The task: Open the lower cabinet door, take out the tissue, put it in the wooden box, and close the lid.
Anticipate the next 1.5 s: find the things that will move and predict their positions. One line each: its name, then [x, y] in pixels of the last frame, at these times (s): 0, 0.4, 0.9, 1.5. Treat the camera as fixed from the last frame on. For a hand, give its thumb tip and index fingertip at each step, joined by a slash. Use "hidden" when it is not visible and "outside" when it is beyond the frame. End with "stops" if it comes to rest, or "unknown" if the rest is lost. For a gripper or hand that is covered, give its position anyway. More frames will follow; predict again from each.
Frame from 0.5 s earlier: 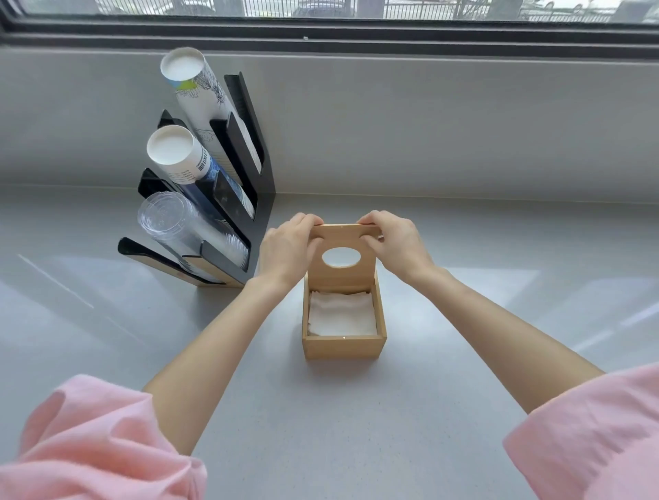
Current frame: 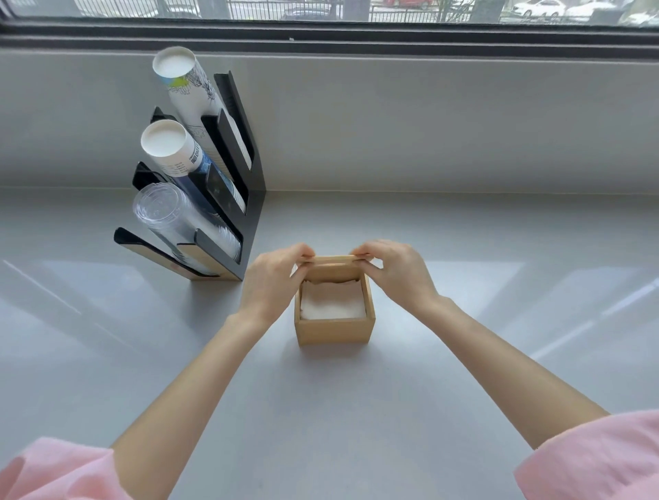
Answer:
wooden box lid with oval hole: [334, 261] [332, 281] [332, 289] [333, 289]
left hand: [307, 258]/[307, 253] [308, 306]/[315, 293] [303, 320]/[313, 306] [304, 321]/[314, 304]
right hand: [356, 258]/[351, 255] [361, 302]/[350, 296] [362, 323]/[351, 309] [360, 320]/[351, 308]

